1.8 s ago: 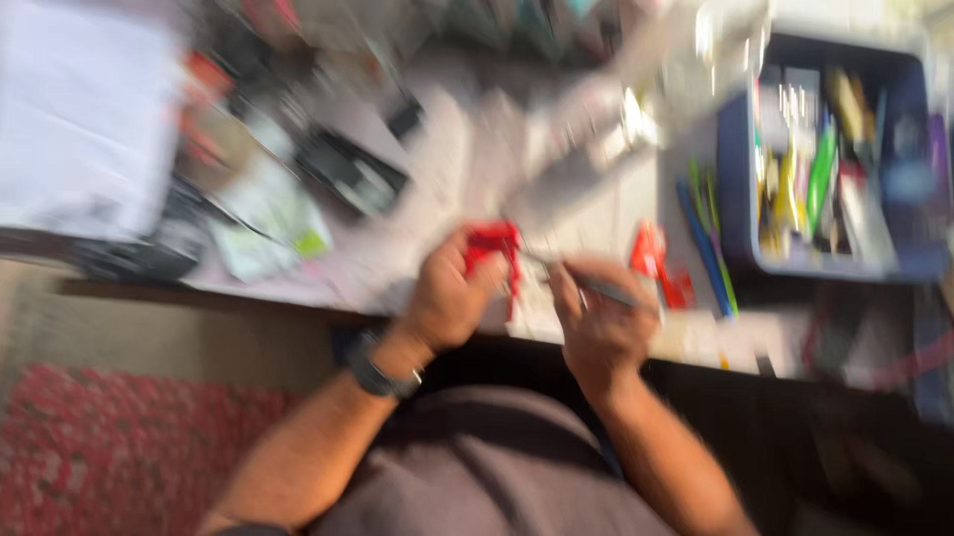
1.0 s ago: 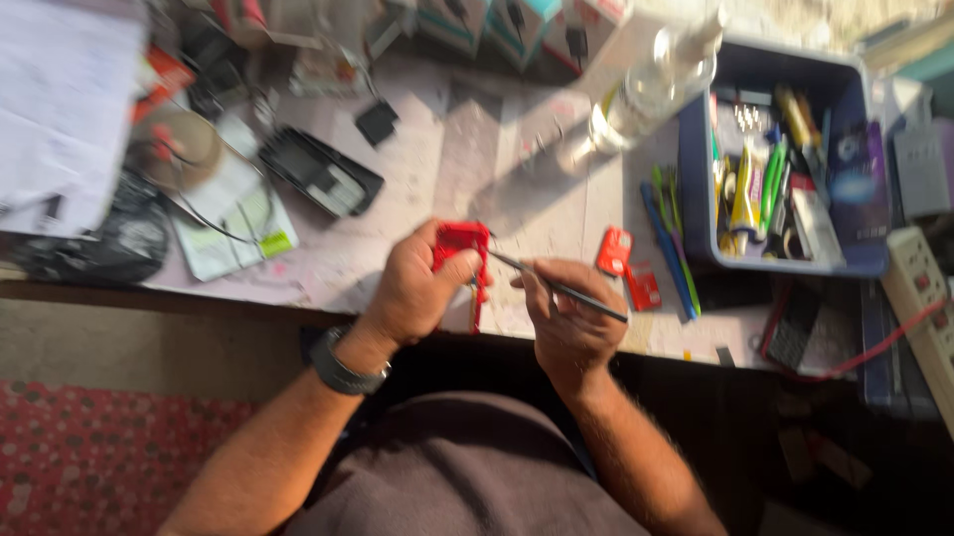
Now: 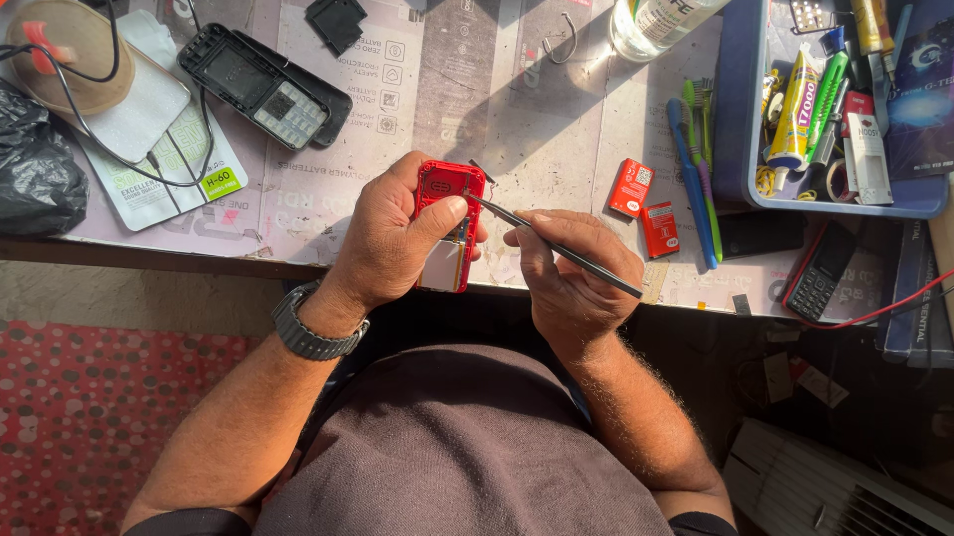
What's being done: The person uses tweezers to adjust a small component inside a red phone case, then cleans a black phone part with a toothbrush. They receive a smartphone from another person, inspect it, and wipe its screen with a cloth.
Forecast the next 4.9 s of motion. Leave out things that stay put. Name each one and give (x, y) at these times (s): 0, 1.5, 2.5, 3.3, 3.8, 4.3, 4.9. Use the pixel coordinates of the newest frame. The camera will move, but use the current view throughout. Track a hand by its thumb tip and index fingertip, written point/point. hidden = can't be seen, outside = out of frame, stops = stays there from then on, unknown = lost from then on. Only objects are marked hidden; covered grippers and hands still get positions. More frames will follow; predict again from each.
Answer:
red phone housing: (447, 225) (444, 225) (433, 210) (431, 193) (431, 194) (432, 202) (435, 209)
metal tweezers: (556, 247) (557, 246) (544, 204) (544, 204) (544, 204) hidden hidden
round black phone speaker: hidden hidden hidden (404, 233) (409, 213) (424, 162) (430, 164)
left hand: (460, 201)/(465, 188) (452, 197)/(462, 183) (415, 166)/(443, 159) (401, 153)/(439, 149) (373, 137)/(444, 147) (389, 154)/(446, 150) (411, 171)/(453, 159)
right hand: (523, 232)/(536, 220) (520, 230)/(534, 217) (451, 256)/(482, 214) (409, 262)/(413, 220) (418, 228)/(422, 210) (437, 159)/(449, 159) (440, 160)/(458, 159)

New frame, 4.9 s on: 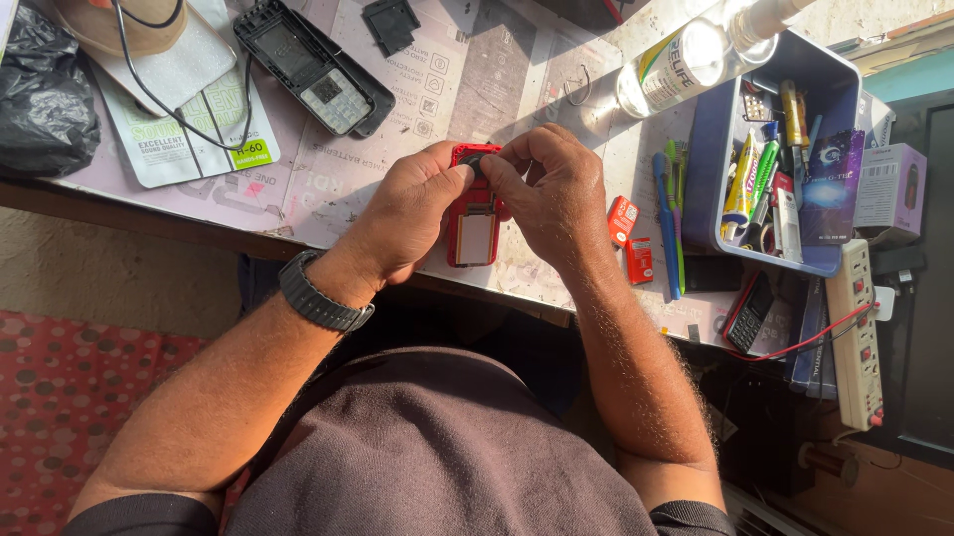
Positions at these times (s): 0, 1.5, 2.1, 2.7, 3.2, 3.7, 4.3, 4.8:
left hand: (462, 168)/(495, 164) (470, 174)/(496, 173) (463, 179)/(497, 170) (462, 187)/(497, 161) (463, 190)/(498, 158) (468, 191)/(495, 160) (468, 189)/(491, 163) (471, 199)/(496, 162)
right hand: (485, 163)/(500, 165) (486, 170)/(489, 147) (493, 176)/(503, 160) (483, 186)/(494, 160) (489, 183)/(500, 166) (488, 179)/(494, 160) stops

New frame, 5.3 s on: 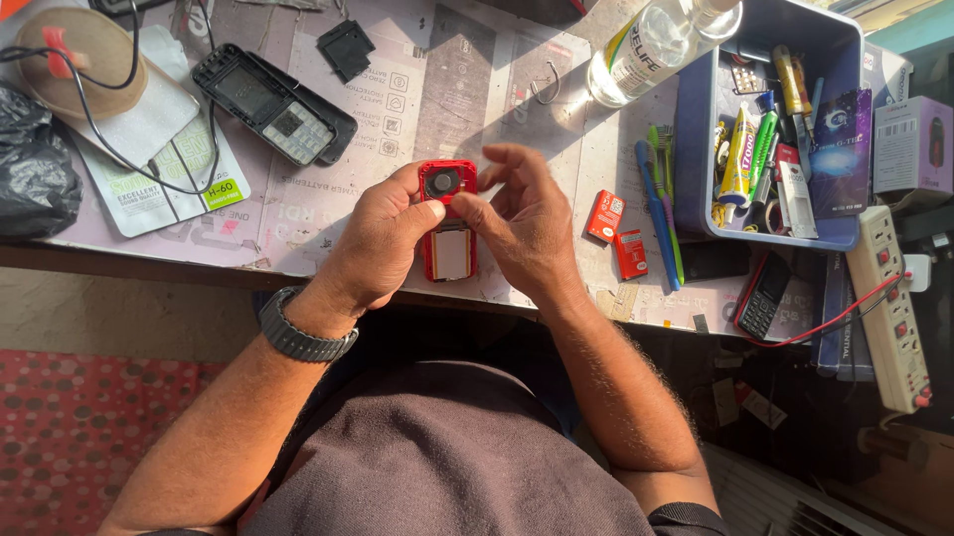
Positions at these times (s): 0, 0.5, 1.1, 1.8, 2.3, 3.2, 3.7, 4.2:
red phone housing: (449, 220) (456, 231) (446, 244) (448, 250) (444, 257) (455, 252) (456, 253) (448, 239)
round black phone speaker: (443, 182) (457, 193) (450, 204) (452, 213) (456, 212) (462, 210) (456, 206) (451, 201)
left hand: (438, 205)/(463, 175) (454, 209)/(462, 179) (449, 214)/(457, 199) (455, 218)/(458, 211) (452, 219)/(458, 218) (446, 208)/(462, 221) (454, 213)/(462, 224) (446, 216)/(462, 206)
right hand: (451, 202)/(483, 153) (467, 207)/(471, 180) (466, 217)/(464, 183) (470, 216)/(463, 201) (469, 220)/(463, 210) (471, 213)/(469, 200) (469, 215)/(468, 204) (522, 198)/(519, 182)

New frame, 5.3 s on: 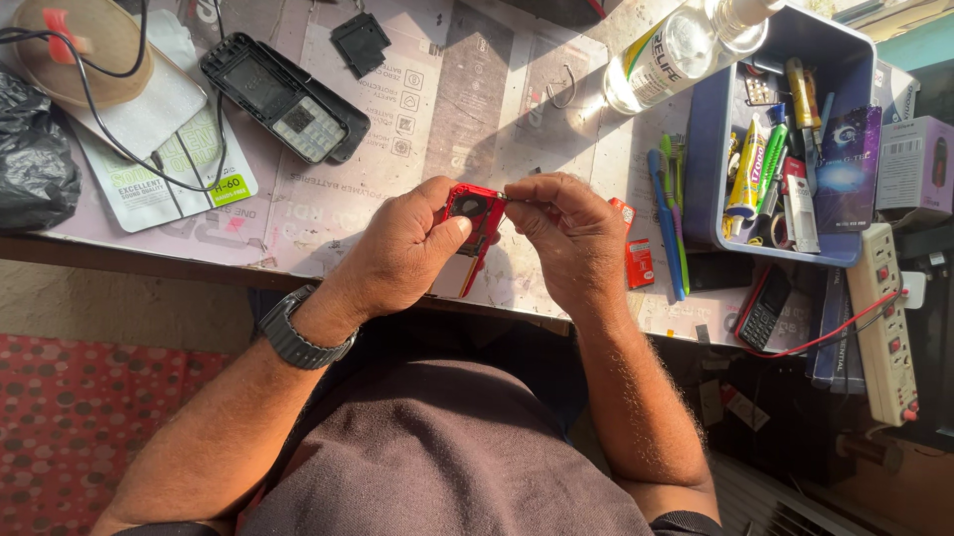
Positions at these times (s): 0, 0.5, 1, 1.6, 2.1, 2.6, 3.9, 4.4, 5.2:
round black phone speaker: (470, 207) (471, 210) (461, 205) (461, 207) (456, 205) (459, 201) (466, 211) (470, 217) (480, 225)
left hand: (467, 224)/(467, 221) (462, 225)/(471, 217) (457, 224)/(478, 207) (455, 224)/(477, 209) (454, 223)/(474, 208) (453, 220)/(472, 203) (459, 226)/(476, 215) (462, 231)/(471, 207) (470, 240)/(484, 210)

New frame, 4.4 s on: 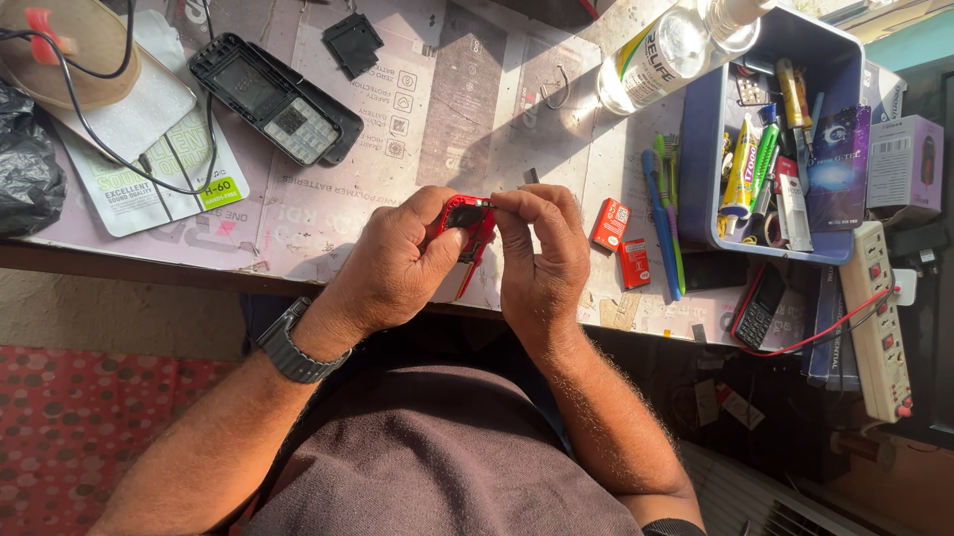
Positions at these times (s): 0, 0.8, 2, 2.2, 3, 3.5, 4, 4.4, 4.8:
red phone housing: (461, 246) (471, 254) (472, 254) (469, 255) (465, 271) (465, 271) (459, 273) (460, 272) (455, 263)
left hand: (458, 232)/(468, 207) (468, 241)/(482, 210) (469, 229)/(486, 209) (471, 224)/(482, 213) (469, 215)/(483, 225) (468, 213)/(477, 230) (462, 213)/(470, 227) (464, 205)/(475, 220) (450, 195)/(467, 207)
right hand: (495, 213)/(498, 201) (499, 220)/(505, 208) (495, 222)/(502, 207) (490, 229)/(496, 206) (512, 241)/(509, 225) (486, 232)/(496, 220) (478, 228)/(488, 221) (491, 229)/(492, 216) (487, 282)/(493, 237)

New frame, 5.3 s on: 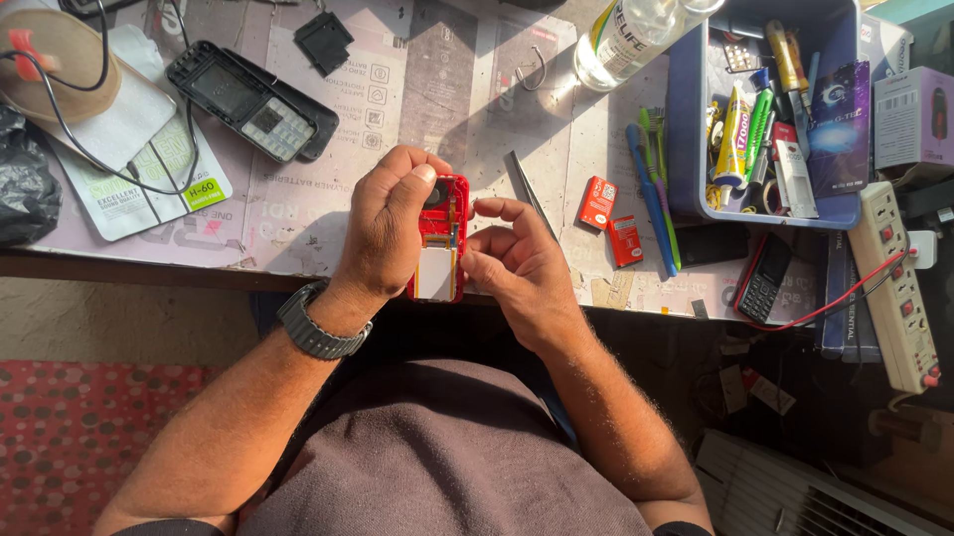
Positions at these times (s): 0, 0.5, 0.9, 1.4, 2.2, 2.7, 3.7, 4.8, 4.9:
red phone housing: (438, 238) (447, 203) (421, 191) (399, 184) (406, 173) (410, 177) (412, 164) (392, 169) (392, 169)
round black phone speaker: (437, 195) (441, 154) (414, 143) (386, 138) (397, 126) (401, 132) (427, 137) stops
square black plastic phone part: (324, 43) (324, 43) (324, 43) (319, 30) (495, 196) (495, 201) (519, 206) (441, 202) (438, 203)
left hand: (423, 168)/(449, 177) (413, 165)/(460, 159) (398, 163)/(440, 160) (380, 161)/(417, 143) (388, 157)/(424, 144) (396, 164)/(426, 143) (420, 164)/(396, 162) (388, 138)/(483, 179) (380, 138)/(480, 180)
right hand: (467, 255)/(476, 206) (484, 222)/(493, 176) (499, 148)/(506, 136) (254, 35)/outside (517, 191)/(509, 165) (520, 182)/(516, 173) (546, 202)/(545, 184) (531, 208)/(545, 213) (535, 199)/(546, 204)

